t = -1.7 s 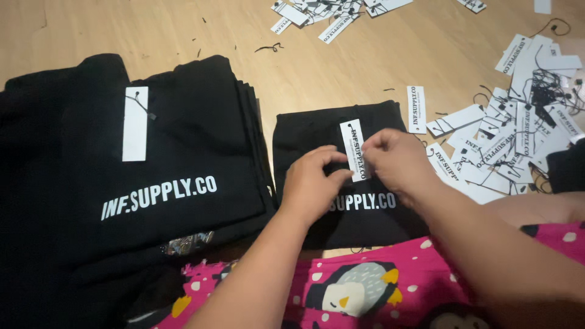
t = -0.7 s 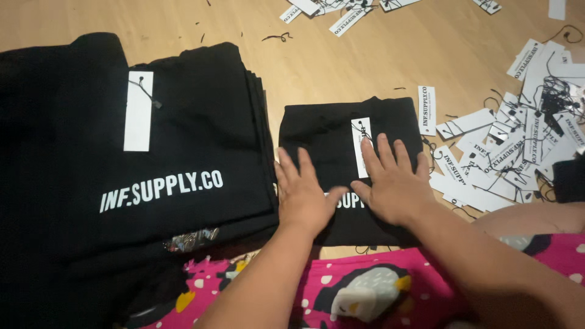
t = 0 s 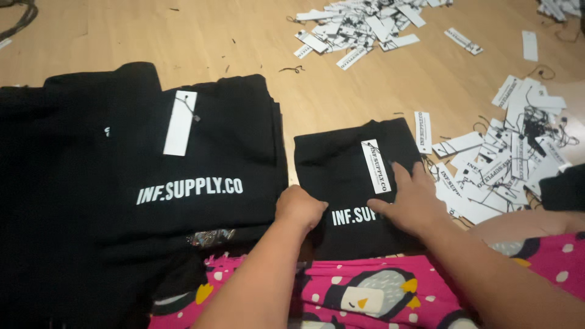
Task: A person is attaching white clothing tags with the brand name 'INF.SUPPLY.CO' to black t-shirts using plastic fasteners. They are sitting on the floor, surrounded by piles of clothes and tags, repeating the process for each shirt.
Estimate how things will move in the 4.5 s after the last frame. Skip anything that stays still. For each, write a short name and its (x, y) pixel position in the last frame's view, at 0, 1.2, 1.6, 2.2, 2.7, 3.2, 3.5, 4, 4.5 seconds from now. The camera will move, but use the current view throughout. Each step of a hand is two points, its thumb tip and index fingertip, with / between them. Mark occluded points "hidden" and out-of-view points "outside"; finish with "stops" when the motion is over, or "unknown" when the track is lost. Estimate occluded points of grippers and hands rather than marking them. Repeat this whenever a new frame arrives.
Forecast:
folded black t-shirt with white INF.SUPPLY.CO print: (361, 187) (362, 182) (330, 156) (218, 149) (208, 152) (257, 122) stops
white brand tag with black string: (376, 166) (378, 165) (350, 130) (232, 118) (222, 117) stops
white brand tag with black string: hidden hidden hidden (294, 192) (288, 181) (389, 195) (402, 203) hidden hidden
left hand: (320, 205)/(304, 199) (317, 169)/(311, 167) (260, 125)/(249, 123) (136, 155)/(124, 156) (145, 138)/(117, 121) (300, 175)/(283, 122) (394, 214)/(387, 176) (537, 213)/(551, 155) (573, 195)/(568, 154)
right hand: (366, 202)/(395, 165) (399, 178)/(410, 172) (372, 143)/(388, 143) (259, 149)/(273, 143) (257, 150)/(284, 168) (395, 181)/(391, 184) (422, 180)/(420, 180) (527, 168)/(566, 130) (572, 167)/outside

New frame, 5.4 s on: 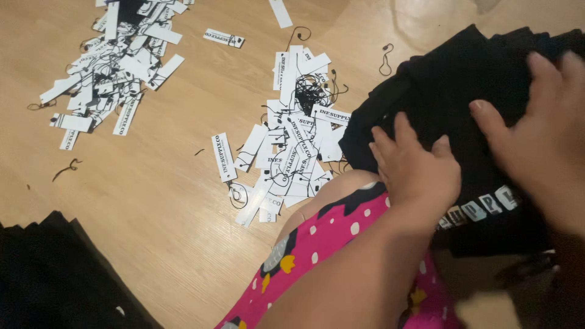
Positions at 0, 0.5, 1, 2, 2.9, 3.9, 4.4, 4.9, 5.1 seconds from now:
stack of black t-shirts with collage lettering: (471, 137) (471, 137) (513, 115) (451, 67) (436, 78) (426, 95) (421, 109) (406, 92) (334, 103)
left hand: (444, 142)/(402, 114) (483, 133)/(428, 90) (553, 120)/(483, 62) (426, 36)/(347, 19) (383, 44)/(329, 98) (345, 52)/(365, 80) (353, 44)/(362, 72) (327, 30)/(355, 56) (251, 66)/(285, 79)

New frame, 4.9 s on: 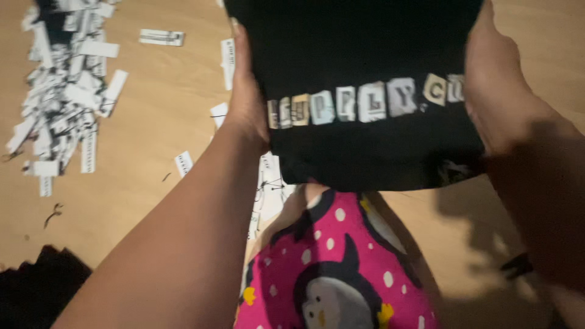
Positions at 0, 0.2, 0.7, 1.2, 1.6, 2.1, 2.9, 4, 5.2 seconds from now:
stack of black t-shirts with collage lettering: (366, 73) (278, 106) (122, 208) (97, 234) (91, 241) stops
left hand: (237, 27)/(298, 35) (155, 98)/(221, 83) (15, 251)/(100, 211) (111, 224)/(46, 226) (162, 205)/(97, 184) (166, 202)/(123, 173) (200, 219)/(185, 196) (197, 224)/(184, 201) (76, 251)/(79, 254)
right hand: (489, 1)/(456, 51) (380, 22)/(369, 61) (184, 124)/(217, 133) (140, 163)/(156, 134) (152, 164)/(172, 165) (197, 148)/(205, 152) (275, 145)/(287, 130) (280, 149)/(277, 139) (94, 266)/(88, 261)

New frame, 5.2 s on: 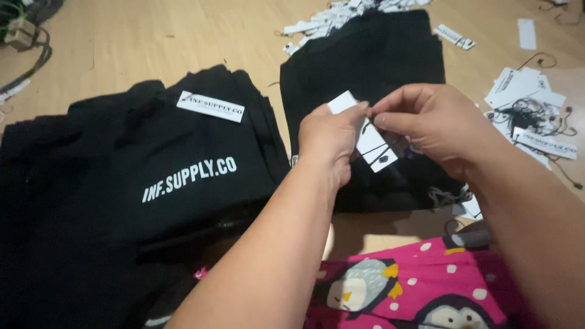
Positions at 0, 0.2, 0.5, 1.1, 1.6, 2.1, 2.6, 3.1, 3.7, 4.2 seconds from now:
white brand tag with black string: (363, 132) (366, 122) (374, 98) (357, 78) (365, 129) (396, 128) (392, 129) (400, 122) (398, 148) (408, 146)
left hand: (366, 104)/(360, 108) (358, 91)/(357, 88) (352, 72)/(355, 61) (330, 62)/(329, 46) (357, 117)/(359, 121) (394, 132)/(368, 143) (388, 128)/(389, 131) (405, 117)/(407, 120) (404, 125)/(393, 128) (412, 125)/(406, 132)
right hand: (375, 123)/(372, 116) (398, 104)/(400, 87) (413, 81)/(420, 65) (380, 95)/(394, 108) (390, 125)/(385, 112) (403, 133)/(400, 115) (396, 133)/(398, 114) (409, 111)/(412, 104) (407, 124)/(401, 111) (408, 122)/(404, 114)

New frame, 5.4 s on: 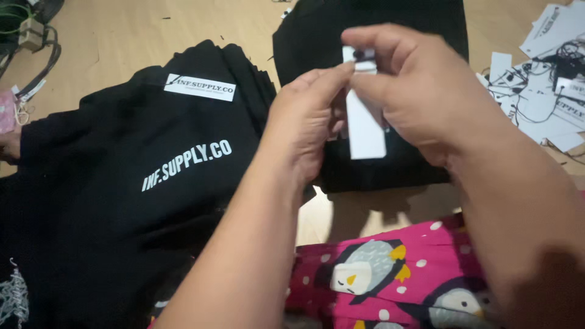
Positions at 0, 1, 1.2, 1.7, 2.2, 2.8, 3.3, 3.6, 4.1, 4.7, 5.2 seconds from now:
white brand tag with black string: (365, 105) (324, 107) (319, 115) (354, 124) (351, 116) (355, 115) (356, 131) (363, 127) (363, 131) (350, 138) (369, 136)
left hand: (352, 66)/(343, 84) (318, 111)/(326, 106) (322, 118)/(326, 113) (335, 121)/(341, 127) (347, 127)/(356, 116) (362, 124)/(355, 89) (356, 113)/(373, 103) (354, 111)/(363, 88) (359, 92)/(362, 79) (354, 98)/(355, 82) (355, 116)/(357, 81)
right hand: (355, 84)/(341, 41) (328, 99)/(324, 90) (330, 111)/(326, 113) (362, 118)/(363, 124) (366, 122)/(365, 123) (366, 114)/(362, 113) (373, 105)/(370, 106) (378, 97)/(374, 87) (373, 98)/(373, 105) (358, 116)/(359, 103) (389, 101)/(388, 106)

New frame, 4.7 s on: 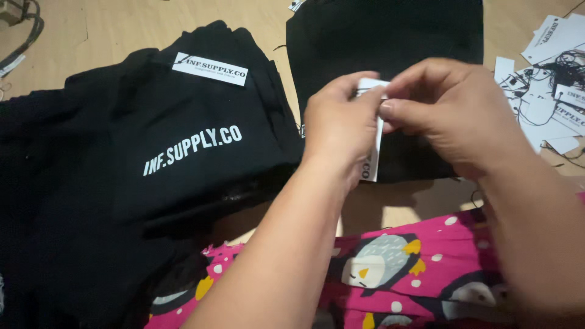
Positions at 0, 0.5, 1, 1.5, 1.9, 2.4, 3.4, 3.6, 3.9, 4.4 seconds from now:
white brand tag with black string: (373, 130) (390, 129) (392, 117) (419, 112) (412, 104) (418, 132) (436, 106) (438, 110) (444, 83) (510, 100)
left hand: (382, 88)/(381, 73) (382, 107)/(380, 74) (393, 76)/(392, 68) (397, 73)/(384, 73) (383, 77)/(377, 98) (362, 39)/(363, 56) (330, 24)/(344, 39) (345, 25)/(349, 39) (368, 36)/(369, 59) (399, 102)/(394, 119)
right hand: (383, 108)/(385, 95) (414, 95)/(410, 101) (409, 78)/(406, 88) (420, 72)/(408, 65) (418, 80)/(407, 66) (408, 95)/(402, 87) (431, 77)/(442, 52) (428, 81)/(438, 57) (462, 74)/(449, 52) (399, 120)/(385, 97)

